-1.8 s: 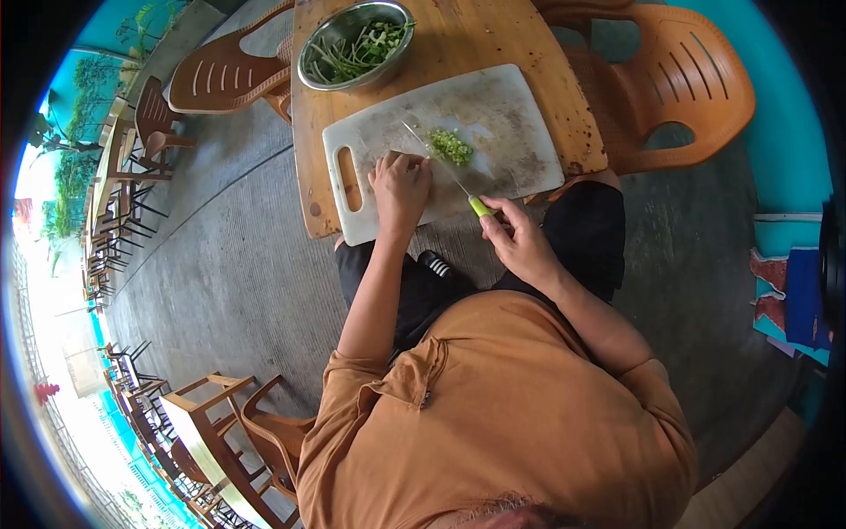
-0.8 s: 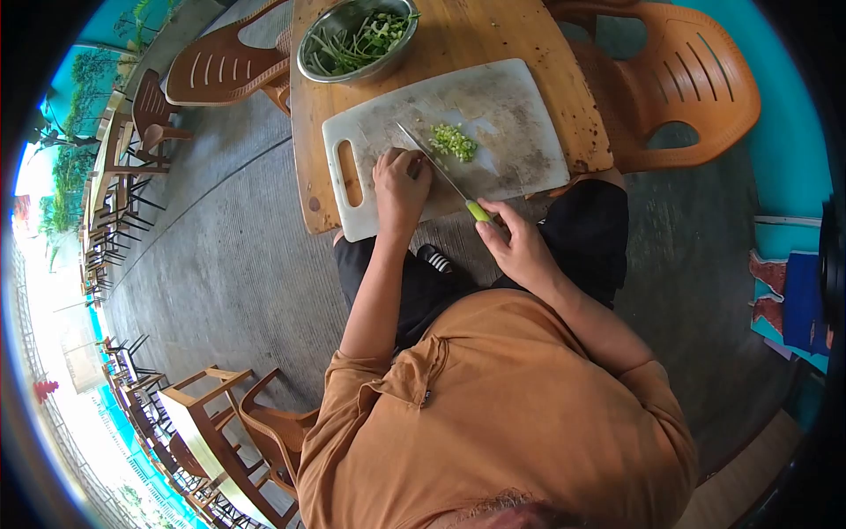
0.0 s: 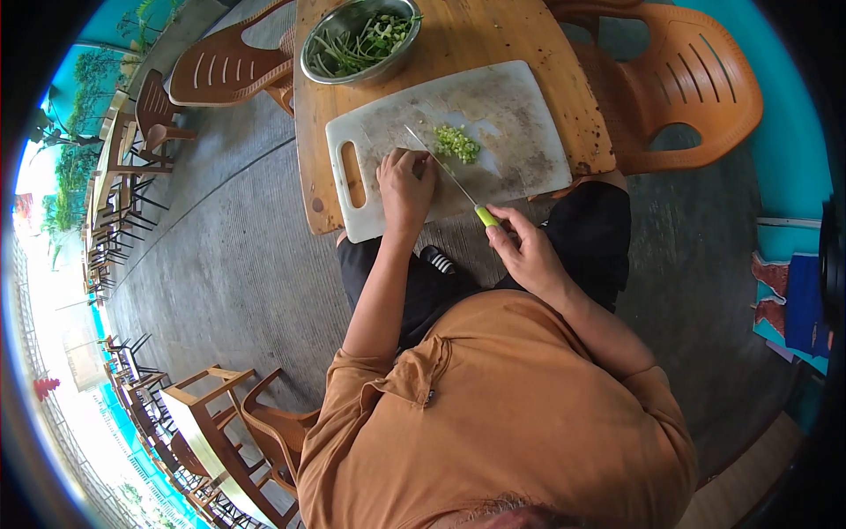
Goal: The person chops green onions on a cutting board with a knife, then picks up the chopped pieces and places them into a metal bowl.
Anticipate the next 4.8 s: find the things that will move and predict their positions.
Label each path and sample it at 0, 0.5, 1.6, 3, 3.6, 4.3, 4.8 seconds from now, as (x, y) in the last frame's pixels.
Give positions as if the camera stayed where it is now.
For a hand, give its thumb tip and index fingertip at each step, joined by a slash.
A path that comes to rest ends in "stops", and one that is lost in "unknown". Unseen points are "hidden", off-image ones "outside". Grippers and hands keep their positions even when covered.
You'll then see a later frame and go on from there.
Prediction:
knife with green handle: (467, 194) (457, 183) (469, 190) (467, 185) (477, 184) (506, 205) (509, 204)
left hand: (430, 157)/(426, 153) (429, 159)/(425, 153) (429, 157)/(424, 155) (427, 159)/(421, 152) (461, 159)/(407, 115) (445, 125)/(407, 97) (421, 130)/(415, 124)
right hand: (488, 227)/(489, 209) (477, 214)/(478, 197) (491, 222)/(488, 208) (487, 220)/(488, 197) (497, 230)/(500, 198) (525, 250)/(529, 220) (537, 238)/(530, 222)

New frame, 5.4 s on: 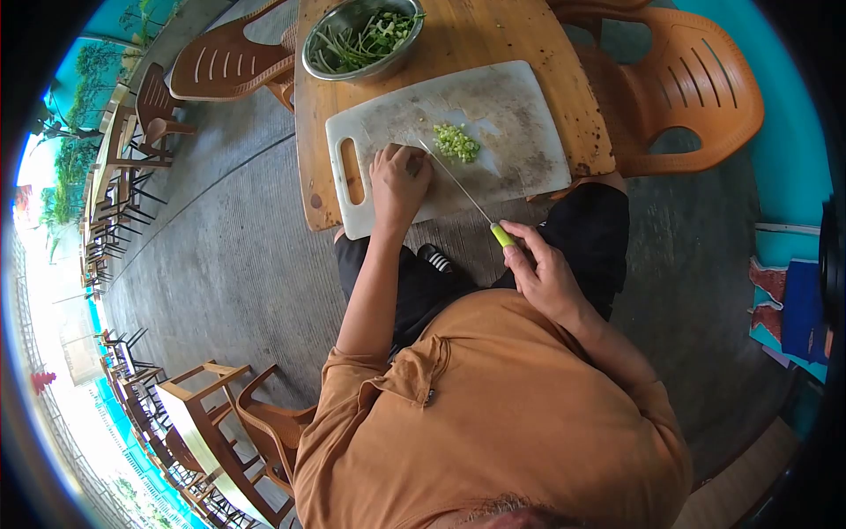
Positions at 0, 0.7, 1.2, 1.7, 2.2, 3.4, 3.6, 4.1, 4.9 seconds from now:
knife with green handle: (481, 212) (478, 212) (466, 199) (483, 207) (483, 212) (482, 209) (482, 210) (468, 200) (479, 207)
right hand: (506, 249)/(504, 226) (500, 247)/(499, 224) (486, 231)/(488, 208) (509, 243)/(506, 224) (509, 249)/(505, 228) (505, 245)/(503, 225) (506, 246)/(504, 226) (488, 232)/(488, 210) (503, 242)/(502, 221)

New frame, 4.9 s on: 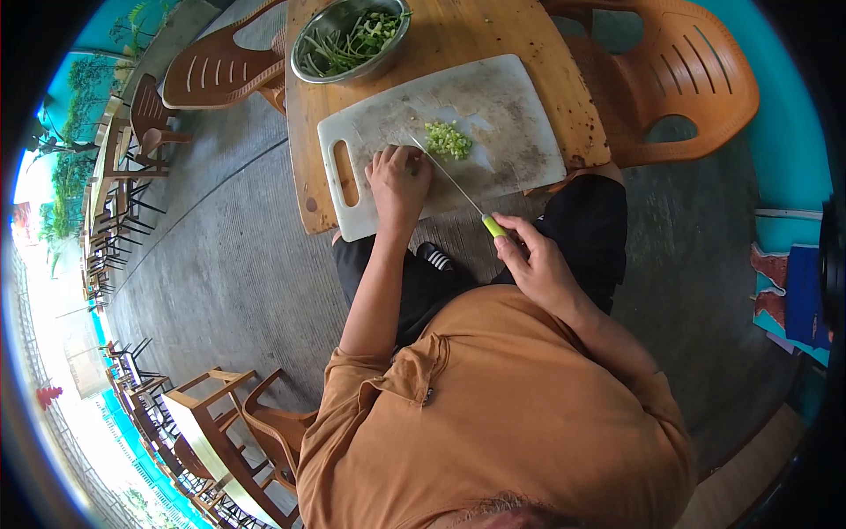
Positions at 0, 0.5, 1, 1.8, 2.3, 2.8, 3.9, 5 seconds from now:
knife with green handle: (473, 204) (469, 203) (461, 191) (468, 197) (463, 194) (471, 197) (450, 186) (468, 195)
right hand: (498, 239)/(497, 217) (490, 235)/(490, 215) (479, 221)/(481, 199) (491, 230)/(490, 211) (483, 225)/(483, 202) (494, 231)/(492, 213) (471, 217)/(473, 193) (489, 228)/(488, 210)

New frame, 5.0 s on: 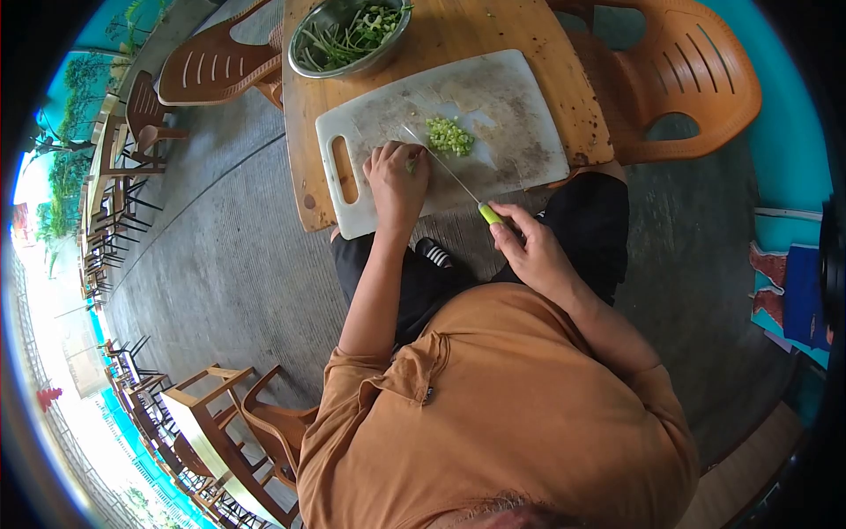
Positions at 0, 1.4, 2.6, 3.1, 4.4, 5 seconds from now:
knife with green handle: (471, 193) (468, 190) (463, 183) (458, 188) (461, 188) (447, 182)
right hand: (492, 227)/(491, 208) (489, 223)/(488, 204) (483, 215)/(483, 196) (479, 219)/(480, 199) (483, 219)/(483, 200) (466, 211)/(470, 187)

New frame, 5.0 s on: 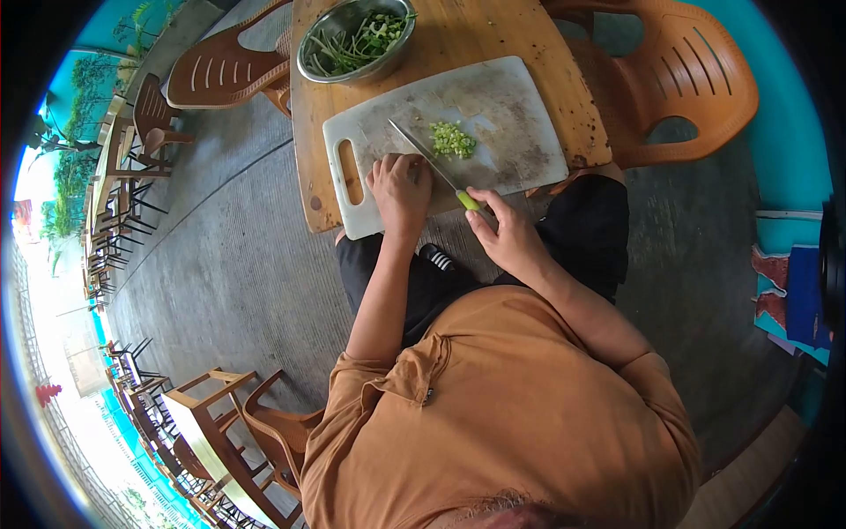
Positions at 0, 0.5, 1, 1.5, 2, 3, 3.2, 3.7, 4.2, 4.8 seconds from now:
knife with green handle: (449, 183) (460, 175) (459, 184) (451, 183) (456, 170) (436, 167) (444, 176) (441, 168) (455, 173) (442, 169)
right hand: (468, 210)/(471, 188) (480, 204)/(477, 191) (479, 212)/(480, 192) (471, 212)/(475, 190) (476, 200)/(476, 183) (455, 195)/(458, 174) (463, 205)/(466, 183) (460, 195)/(462, 174) (475, 201)/(473, 190) (460, 196)/(463, 177)

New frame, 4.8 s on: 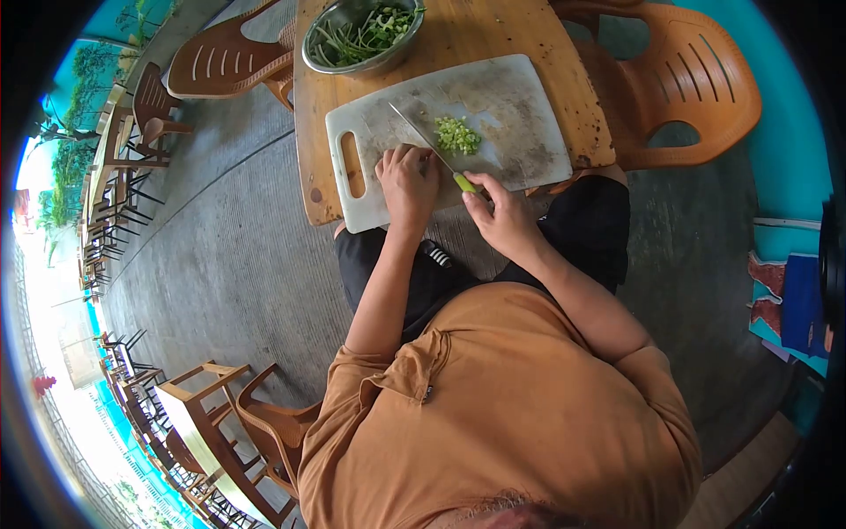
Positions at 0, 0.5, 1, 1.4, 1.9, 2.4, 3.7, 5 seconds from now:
knife with green handle: (447, 164) (464, 173) (466, 177) (465, 182) (459, 182) (469, 183) (469, 186) (449, 179)
right hand: (465, 192)/(468, 173) (483, 201)/(482, 186) (487, 206)/(483, 193) (484, 211)/(485, 192) (479, 212)/(482, 189) (491, 212)/(487, 200) (489, 215)/(491, 197) (469, 209)/(471, 186)

